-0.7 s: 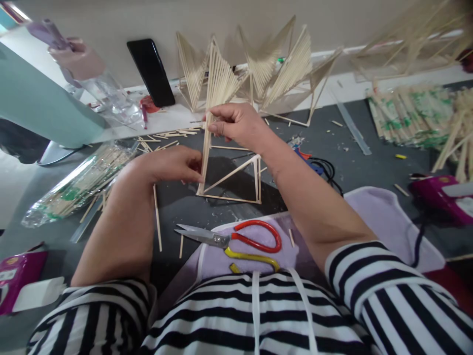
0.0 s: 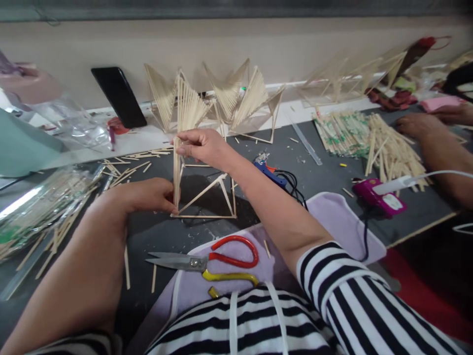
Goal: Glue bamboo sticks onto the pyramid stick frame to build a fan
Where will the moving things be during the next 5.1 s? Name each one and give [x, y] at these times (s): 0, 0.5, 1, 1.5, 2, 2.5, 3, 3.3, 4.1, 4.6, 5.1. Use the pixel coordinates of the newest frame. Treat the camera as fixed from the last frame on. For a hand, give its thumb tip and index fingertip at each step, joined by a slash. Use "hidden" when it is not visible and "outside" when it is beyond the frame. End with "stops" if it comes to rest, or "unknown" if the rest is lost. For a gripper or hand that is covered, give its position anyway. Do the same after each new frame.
blue hot glue gun: [270, 174] [270, 174] [270, 174] [270, 174] [270, 174] [270, 174] [270, 174] [270, 174] [263, 172] [261, 169] [267, 166]
right hand: [175, 150]/[174, 143] [177, 153]/[174, 144] [177, 150]/[173, 147] [177, 142]/[176, 149] [180, 143]/[177, 145] [181, 141]/[178, 146] [180, 137]/[178, 146] [196, 106]/[189, 113] [277, 184]/[270, 162] [272, 178]/[270, 156] [273, 179]/[274, 153]

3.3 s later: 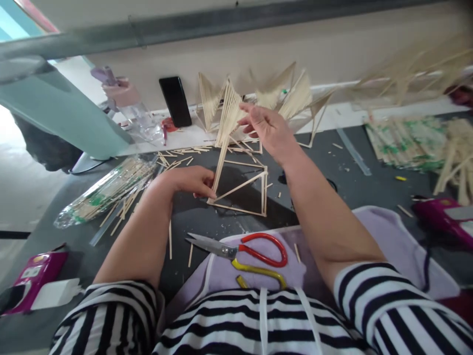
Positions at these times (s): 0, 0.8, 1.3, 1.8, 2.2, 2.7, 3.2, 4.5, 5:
blue hot glue gun: [283, 178] [299, 174] [297, 171] [304, 169] [297, 173] [298, 173] [296, 177] stops
long bamboo stick: [220, 168] [219, 172] [219, 172] [219, 172] [219, 172] [221, 171] [206, 180] [202, 184] [202, 184]
left hand: [216, 198]/[212, 194] [201, 158]/[201, 154] [190, 186]/[186, 184] [224, 197]/[220, 185] [224, 181]/[220, 182] [229, 145]/[233, 151] [208, 154]/[213, 157] [179, 196]/[178, 191] [170, 218]/[160, 222]
right hand: [247, 107]/[237, 113] [313, 188]/[308, 165] [308, 181]/[308, 159] [309, 182]/[313, 156] [303, 185]/[303, 160] [304, 186]/[307, 159] [301, 186]/[305, 160] [299, 187]/[302, 161] [297, 186]/[301, 162]

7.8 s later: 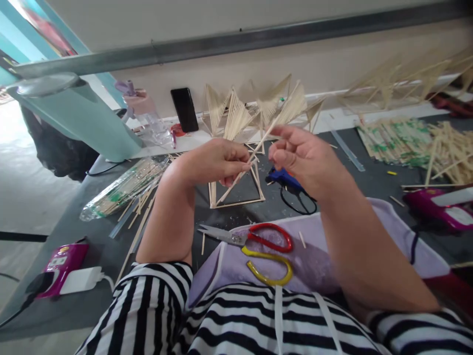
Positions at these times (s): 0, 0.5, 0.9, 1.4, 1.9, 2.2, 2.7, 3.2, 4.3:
pyramid bamboo stick frame: [236, 187] [236, 187] [236, 187] [236, 187] [236, 187] [236, 187] [236, 187] [240, 176] [232, 179]
long bamboo stick: [253, 154] [261, 111] [232, 140] [237, 161] [235, 169] [232, 166] [237, 174] [240, 194] [227, 137]
left hand: [248, 174]/[247, 176] [235, 92]/[226, 97] [207, 200]/[206, 187] [214, 198]/[213, 184] [219, 184]/[218, 175] [211, 163]/[209, 161] [237, 190]/[233, 197] [236, 203]/[233, 211] [223, 164]/[220, 165]
right hand: [273, 151]/[269, 136] [280, 67]/[277, 93] [262, 94]/[257, 114] [243, 127]/[246, 132] [244, 130]/[245, 137] [242, 133]/[244, 137] [253, 127]/[252, 131] [245, 144]/[244, 152] [222, 126]/[225, 138]

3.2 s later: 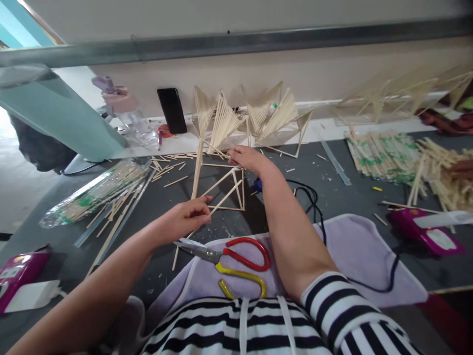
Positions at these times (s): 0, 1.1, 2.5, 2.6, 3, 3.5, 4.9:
long bamboo stick: [216, 207] [201, 149] [197, 169] [197, 169] [197, 170] [197, 169] [198, 166]
left hand: [211, 217]/[207, 225] [195, 177]/[193, 176] [182, 203]/[175, 202] [182, 203]/[176, 202] [184, 201]/[177, 202] stops
right hand: [228, 152]/[228, 160] [192, 137]/[197, 149] [196, 153]/[203, 160] [196, 154]/[204, 161] [195, 154]/[205, 163] [199, 154]/[206, 162] [201, 144]/[208, 143]

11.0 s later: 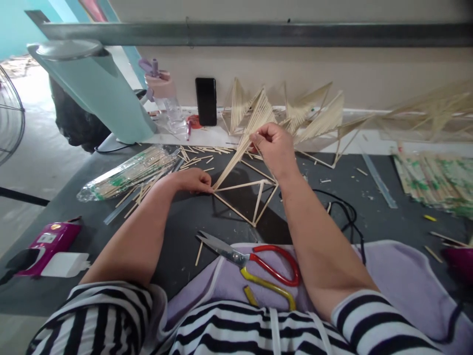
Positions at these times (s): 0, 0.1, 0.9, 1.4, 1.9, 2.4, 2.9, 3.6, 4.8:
long bamboo stick: [234, 164] [234, 164] [234, 165] [234, 163] [231, 164] [236, 166] [237, 163] [236, 162] [252, 160]
left hand: [213, 194]/[205, 193] [213, 194]/[205, 193] [213, 194]/[206, 193] [214, 192]/[204, 192] [214, 191]/[204, 192] [208, 196]/[207, 195] [209, 195]/[206, 195] [216, 190]/[204, 192] [284, 117]/[273, 124]
right hand: [250, 135]/[255, 139] [250, 135]/[255, 139] [251, 135]/[254, 139] [250, 133]/[253, 138] [250, 132]/[251, 138] [256, 135]/[256, 138] [260, 131]/[260, 136] [254, 131]/[254, 137] [277, 101]/[274, 114]

